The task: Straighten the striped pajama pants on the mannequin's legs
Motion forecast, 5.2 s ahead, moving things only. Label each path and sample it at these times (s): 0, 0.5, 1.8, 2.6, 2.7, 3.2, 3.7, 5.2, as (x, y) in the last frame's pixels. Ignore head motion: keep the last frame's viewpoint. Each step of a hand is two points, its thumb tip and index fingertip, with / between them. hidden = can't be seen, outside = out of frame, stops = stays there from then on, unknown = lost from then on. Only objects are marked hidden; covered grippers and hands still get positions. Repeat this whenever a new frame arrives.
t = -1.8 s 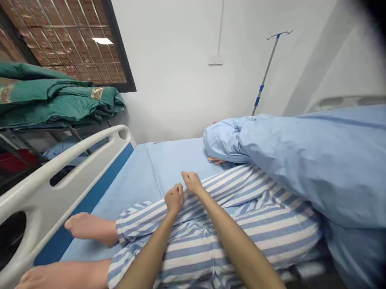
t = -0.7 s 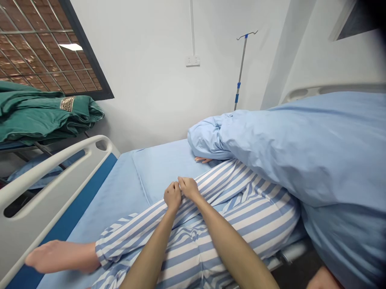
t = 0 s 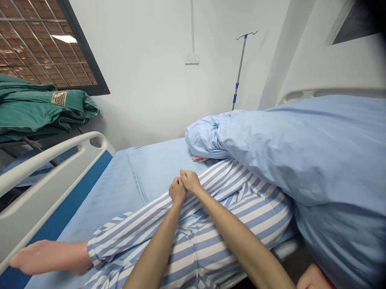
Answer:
blue and white striped pajama pants: (211, 225) (219, 217) (211, 214) (212, 214) (212, 213) (215, 211) (217, 212) (185, 226)
left hand: (179, 179)/(182, 185) (181, 172)/(184, 178) (192, 168)/(196, 175) (202, 165)/(206, 171) (204, 166)/(207, 172) (204, 164)/(207, 170) (208, 166)/(209, 168) (105, 223)/(109, 222)
right hand: (182, 171)/(182, 181) (189, 170)/(187, 179) (197, 163)/(194, 172) (207, 160)/(204, 169) (207, 158)/(205, 168) (208, 158)/(206, 167) (212, 155)/(206, 161) (100, 210)/(100, 224)

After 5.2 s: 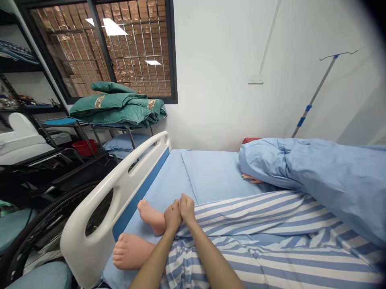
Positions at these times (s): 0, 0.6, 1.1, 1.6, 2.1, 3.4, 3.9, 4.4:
blue and white striped pajama pants: (253, 241) (253, 238) (256, 239) (260, 239) (263, 241) (263, 239) (264, 242) (266, 243)
left hand: (181, 204)/(180, 205) (180, 198)/(182, 202) (183, 201)/(184, 204) (188, 198)/(190, 203) (191, 201)/(192, 206) (204, 192)/(207, 200) (207, 197)/(208, 203) (214, 193)/(215, 200)
right hand: (183, 193)/(179, 204) (185, 196)/(182, 206) (187, 198)/(185, 207) (192, 196)/(188, 206) (196, 198)/(195, 208) (211, 193)/(206, 203) (212, 194)/(208, 203) (218, 193)/(213, 202)

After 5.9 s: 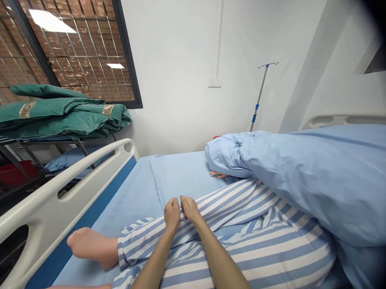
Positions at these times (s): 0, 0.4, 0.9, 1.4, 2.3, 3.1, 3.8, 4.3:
blue and white striped pajama pants: (223, 237) (224, 237) (226, 237) (226, 233) (229, 225) (223, 228) stops
left hand: (176, 196)/(178, 205) (183, 197)/(185, 205) (185, 198)/(186, 206) (192, 196)/(193, 204) (200, 192)/(202, 199) (202, 188)/(205, 197) (206, 192)/(208, 200) (207, 190)/(209, 198)
right hand: (183, 195)/(181, 206) (187, 192)/(183, 202) (190, 196)/(189, 203) (196, 193)/(192, 201) (206, 189)/(202, 198) (209, 187)/(205, 195) (212, 186)/(210, 193) (212, 185)/(210, 193)

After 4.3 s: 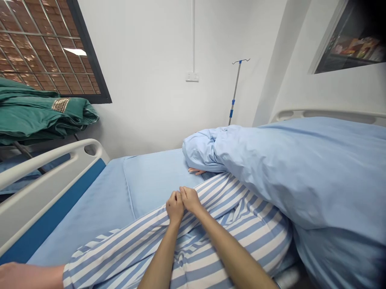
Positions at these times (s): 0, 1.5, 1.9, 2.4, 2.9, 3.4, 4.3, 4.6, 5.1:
blue and white striped pajama pants: (193, 233) (195, 242) (195, 242) (199, 239) (198, 242) (195, 245) (183, 243) (162, 248) (162, 248)
left hand: (177, 193)/(179, 201) (185, 186)/(189, 195) (192, 187)/(195, 195) (192, 182)/(196, 191) (200, 184)/(201, 191) (183, 187)/(183, 195) (102, 235)/(105, 238) (97, 235)/(102, 237) (89, 228)/(98, 233)
right hand: (181, 186)/(181, 195) (193, 181)/(192, 190) (196, 179)/(195, 189) (203, 177)/(199, 185) (209, 175)/(204, 180) (212, 175)/(208, 182) (179, 183)/(181, 192) (93, 219)/(95, 233) (96, 222)/(96, 237)

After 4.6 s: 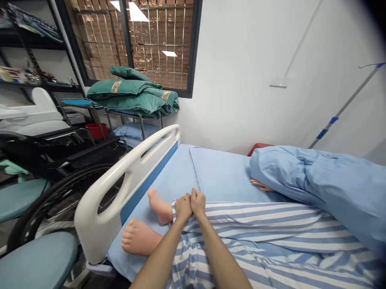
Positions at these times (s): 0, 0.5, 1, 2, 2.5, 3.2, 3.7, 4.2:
blue and white striped pajama pants: (250, 239) (251, 239) (257, 245) (271, 255) (274, 253) (276, 251) (277, 249) (276, 254)
left hand: (192, 197)/(192, 200) (190, 190)/(191, 195) (192, 192)/(193, 196) (206, 189)/(206, 194) (217, 193)/(214, 196) (226, 190)/(222, 192) (226, 194)/(223, 196) (235, 189)/(233, 193)
right hand: (198, 185)/(196, 196) (196, 188)/(192, 198) (202, 189)/(200, 199) (218, 189)/(216, 199) (221, 187)/(218, 197) (232, 190)/(226, 198) (236, 188)/(232, 195) (241, 190)/(234, 196)

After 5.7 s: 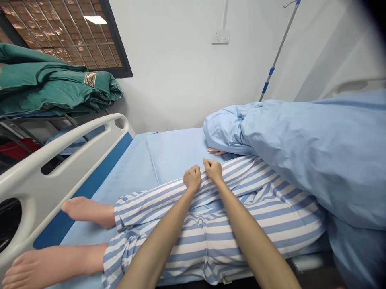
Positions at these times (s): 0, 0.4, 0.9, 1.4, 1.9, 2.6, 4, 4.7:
blue and white striped pajama pants: (211, 213) (211, 213) (212, 213) (216, 210) (216, 211) (217, 210) (206, 223) (200, 229)
left hand: (196, 167)/(198, 172) (205, 162)/(206, 167) (205, 165)/(206, 170) (218, 158)/(217, 161) (217, 159)/(218, 164) (224, 155)/(225, 159) (118, 242)/(129, 234) (117, 238)/(121, 239)
right hand: (204, 160)/(206, 170) (210, 157)/(207, 167) (216, 155)/(216, 165) (222, 155)/(218, 163) (224, 153)/(222, 162) (228, 150)/(223, 156) (182, 207)/(190, 221) (121, 232)/(126, 243)

